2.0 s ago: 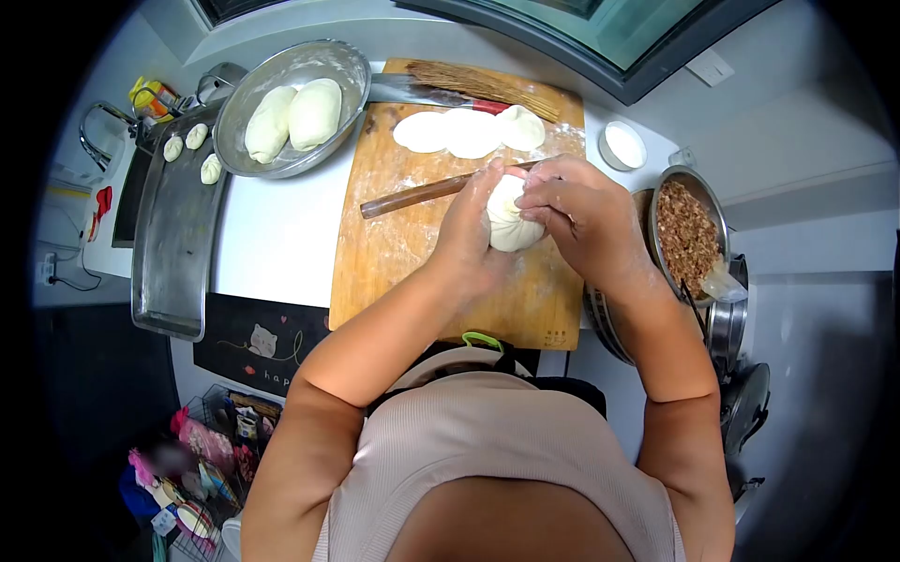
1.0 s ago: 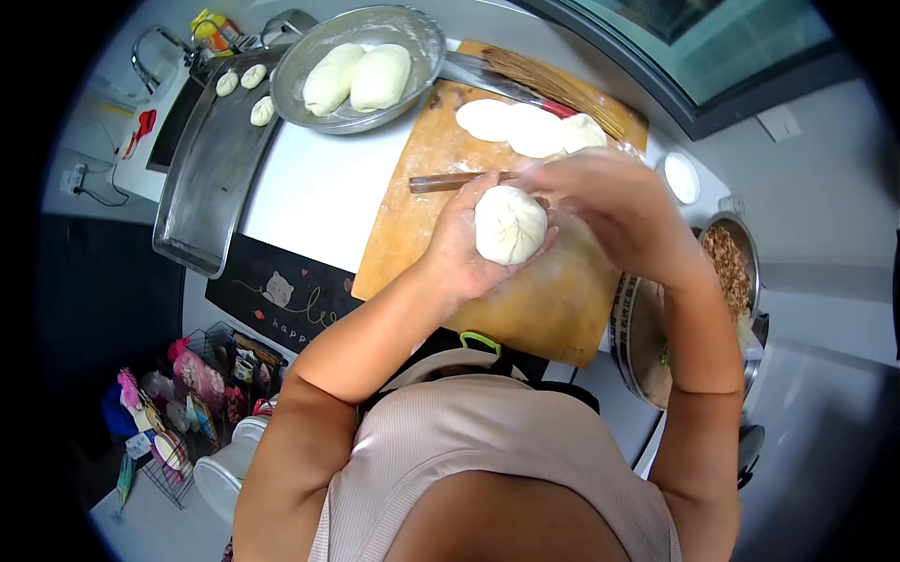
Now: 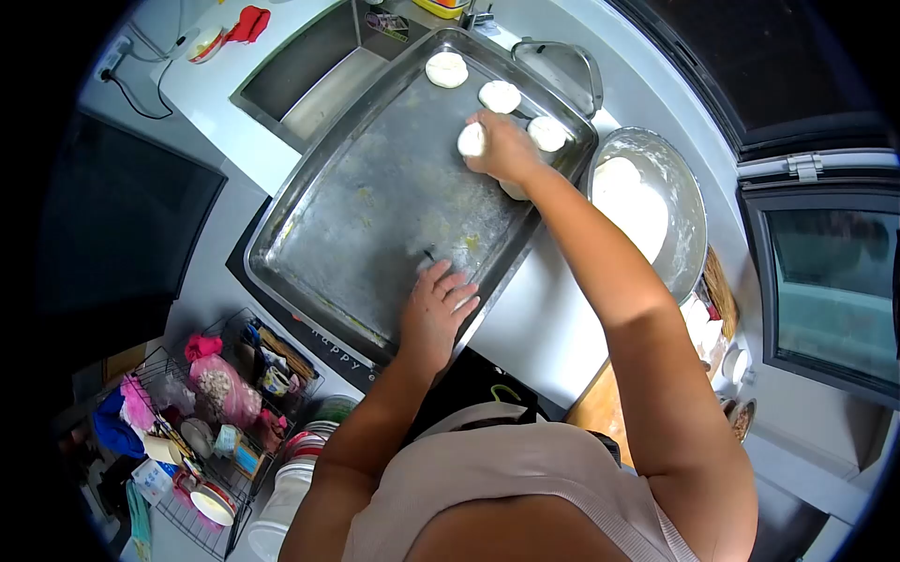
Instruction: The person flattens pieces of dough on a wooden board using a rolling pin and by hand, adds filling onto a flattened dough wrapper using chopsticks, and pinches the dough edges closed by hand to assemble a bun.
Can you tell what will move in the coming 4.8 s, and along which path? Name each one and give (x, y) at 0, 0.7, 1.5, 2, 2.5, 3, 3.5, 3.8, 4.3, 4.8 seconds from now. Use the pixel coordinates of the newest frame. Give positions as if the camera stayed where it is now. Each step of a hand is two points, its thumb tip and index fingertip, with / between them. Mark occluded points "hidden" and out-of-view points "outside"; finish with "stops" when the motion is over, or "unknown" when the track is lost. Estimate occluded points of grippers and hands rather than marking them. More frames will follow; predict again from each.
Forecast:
dough wrapper for meat bun: (713, 334) (713, 334) (706, 328) (740, 376) (717, 420) (702, 435) (697, 451) (705, 454) stops
pair of dark chopsticks: (714, 481) (714, 481) (714, 481) (714, 481) (714, 481) (714, 481) (714, 481) (719, 482) (729, 473) (726, 461)
left hand: (421, 270)/(448, 262) (589, 312)/(586, 293) (652, 423)/(656, 417) (716, 357)/(715, 372) (729, 394)/(735, 407) (715, 419)/(718, 426) (716, 447)/(711, 443) (718, 459)/(714, 446) (717, 449)/(713, 440) (721, 446)/(717, 440)
right hand: (470, 160)/(473, 124) (619, 342)/(620, 342) (712, 330)/(715, 335) (753, 380)/(752, 371) (726, 423)/(741, 417) (705, 448)/(706, 446) (702, 492)/(707, 490) (722, 480)/(727, 479) (738, 477)/(734, 472) (735, 465)/(731, 461)

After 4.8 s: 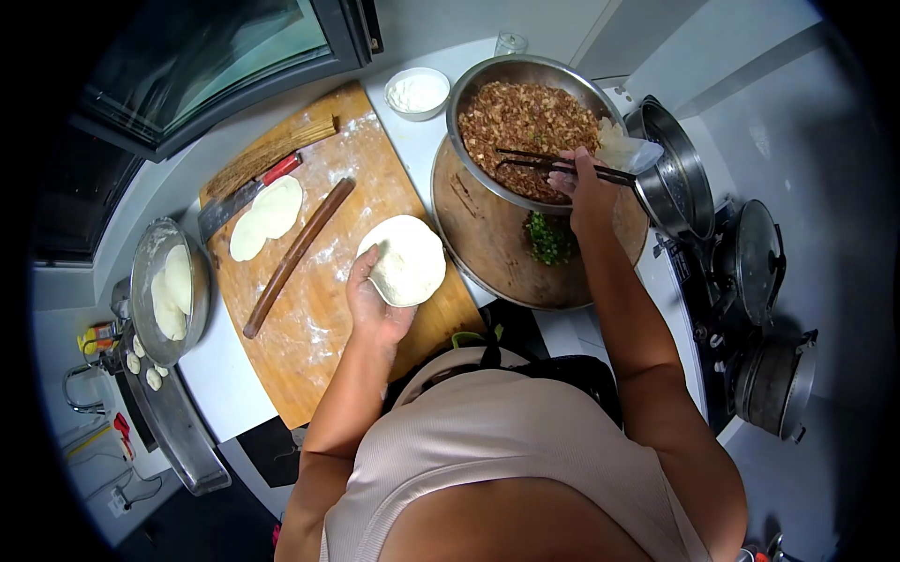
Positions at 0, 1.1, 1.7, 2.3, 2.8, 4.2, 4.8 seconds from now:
dough wrapper for meat bun: (402, 260) (398, 240) (400, 210) (482, 164) (499, 165) (536, 132) (522, 128)
pair of dark chopsticks: (568, 166) (567, 149) (572, 152) (617, 156) (625, 158) (597, 199) (578, 201)
left hand: (374, 247)/(396, 232) (368, 221)/(396, 210) (366, 190)/(396, 180) (449, 133)/(481, 133) (471, 135)/(499, 136) (497, 117)/(536, 95) (478, 119)/(511, 93)
right hand: (581, 151)/(565, 156) (579, 130)/(563, 137) (598, 141)/(582, 143) (665, 165)/(645, 163) (673, 170)/(652, 166) (622, 248)/(617, 224) (593, 243)/(589, 223)

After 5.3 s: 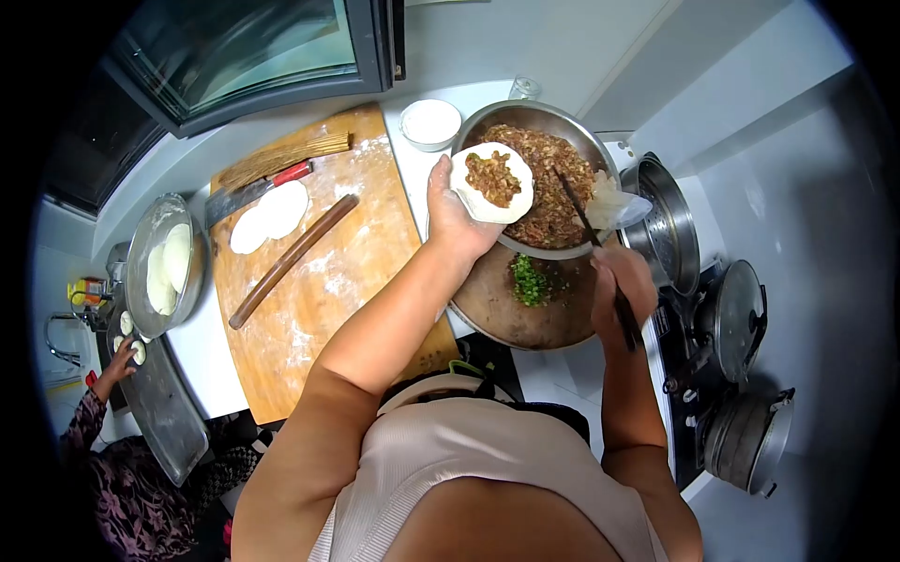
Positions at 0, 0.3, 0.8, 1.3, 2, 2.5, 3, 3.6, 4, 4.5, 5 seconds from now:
dough wrapper for meat bun: (491, 183) (469, 200) (401, 259) (280, 326) (268, 337) (290, 334) (298, 330) (309, 338) (310, 334) (313, 338) (309, 322)
pair of dark chopsticks: (598, 253) (558, 266) stops
left hand: (445, 159)/(488, 147) (422, 179)/(467, 163) (344, 248)/(392, 214) (261, 319)/(285, 292) (268, 334)/(276, 305) (289, 332)/(297, 302) (303, 324)/(303, 300) (316, 321)/(314, 307) (304, 320)/(310, 303) (315, 320)/(326, 303) (274, 306)/(295, 275)
right hand: (601, 267)/(600, 257) (562, 266)/(555, 257) (439, 307)/(439, 290) (318, 344)/(311, 333) (299, 343)/(285, 331) (318, 326)/(314, 314) (326, 324)/(316, 309) (330, 328)/(320, 318) (339, 317)/(329, 309) (330, 323)/(322, 309) (333, 301)/(333, 290)

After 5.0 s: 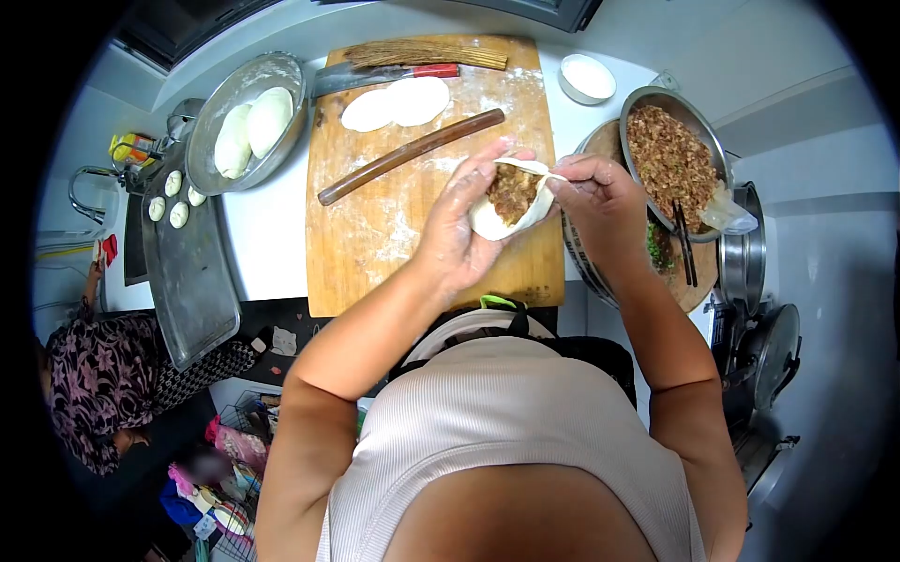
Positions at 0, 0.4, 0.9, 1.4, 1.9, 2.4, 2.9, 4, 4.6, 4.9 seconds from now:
dough wrapper for meat bun: (512, 197) (508, 208) (517, 203) (511, 222) (505, 185) (497, 193) (505, 194) (488, 186) (497, 180) (494, 192)
left hand: (492, 161)/(507, 145) (515, 188)/(522, 172) (508, 176)/(527, 165) (520, 196)/(531, 186) (514, 176)/(507, 146) (517, 182)/(506, 163) (518, 183)/(515, 166) (492, 169)/(505, 151) (487, 163)/(505, 144) (497, 167)/(512, 155)
right hand: (550, 185)/(554, 175) (547, 204)/(535, 174) (551, 202)/(551, 188) (546, 206)/(538, 190) (539, 199)/(541, 180) (541, 197)/(541, 180) (544, 199)/(547, 188) (520, 185)/(513, 168) (527, 179)/(523, 164) (517, 182)/(508, 169)

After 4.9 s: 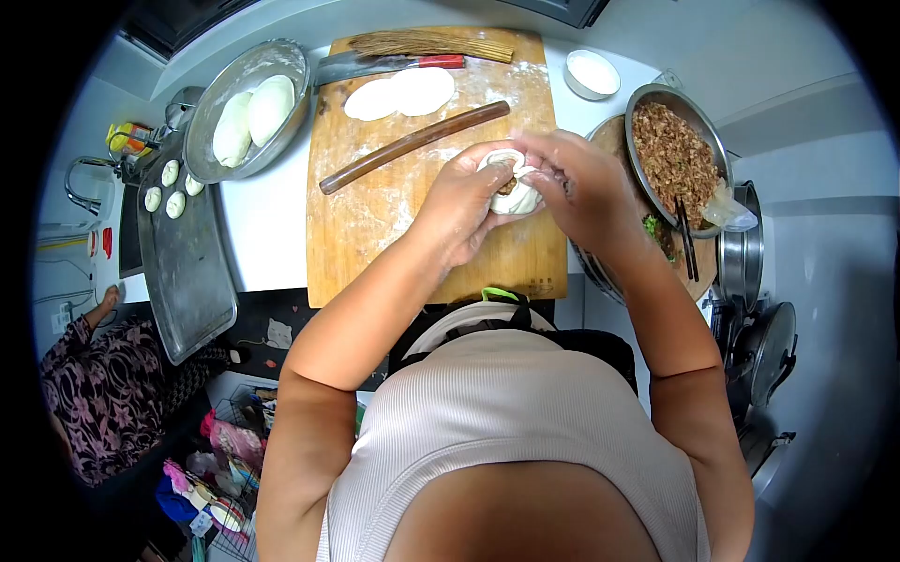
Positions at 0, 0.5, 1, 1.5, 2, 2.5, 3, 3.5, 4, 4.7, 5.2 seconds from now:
dough wrapper for meat bun: (510, 183) (506, 177) (510, 178) (515, 178) (499, 175) (507, 171) (503, 185) (492, 179) (495, 180) (493, 182) (506, 195)
left hand: (514, 158)/(526, 147) (499, 157)/(513, 139) (482, 134)/(525, 142) (463, 110)/(531, 143) (505, 166)/(508, 137) (470, 122)/(519, 123) (476, 136)/(517, 149) (460, 143)/(490, 139) (476, 128)/(513, 143) (470, 131)/(501, 138) (486, 123)/(529, 153)
right hand: (534, 174)/(527, 161) (529, 174)/(529, 162) (538, 170)/(534, 157) (540, 171)/(539, 157) (528, 176)/(530, 168) (533, 165)/(531, 150) (524, 179)/(515, 160) (515, 185)/(511, 172) (522, 179)/(510, 166) (519, 182)/(515, 172) (529, 189)/(519, 174)

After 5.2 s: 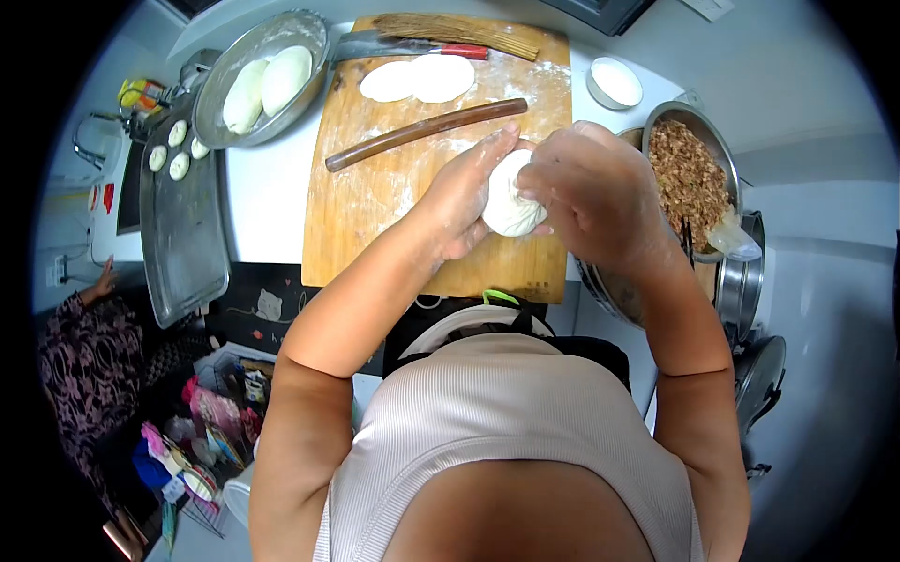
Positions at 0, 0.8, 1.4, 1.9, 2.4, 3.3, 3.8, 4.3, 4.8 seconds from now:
dough wrapper for meat bun: (515, 194) (197, 233) (150, 202) (158, 197) stops
round flat dough wrapper: (442, 77) (442, 77) (442, 77) (442, 77) (442, 77) (421, 61) (445, 172) (561, 195) (632, 203)
pair of dark chopsticks: (688, 242) (688, 242) (688, 242) (688, 242) (688, 242) (688, 242) (688, 242) (693, 259) (740, 186)
left hand: (503, 118)/(543, 154) (167, 233)/(196, 199) (165, 274)/(182, 251) (163, 245)/(186, 224) (299, 206)/(327, 199) (373, 130)/(404, 127) (424, 140)/(468, 139) (543, 176)/(571, 167) (620, 176)/(643, 174)
right hand: (540, 191)/(531, 175) (189, 253)/(168, 229) (151, 212)/(145, 199) (164, 212)/(167, 211) (467, 83)/(481, 80) (415, 55)/(428, 46) (607, 268)/(607, 255) (694, 268)/(696, 251) (746, 183)/(744, 175)

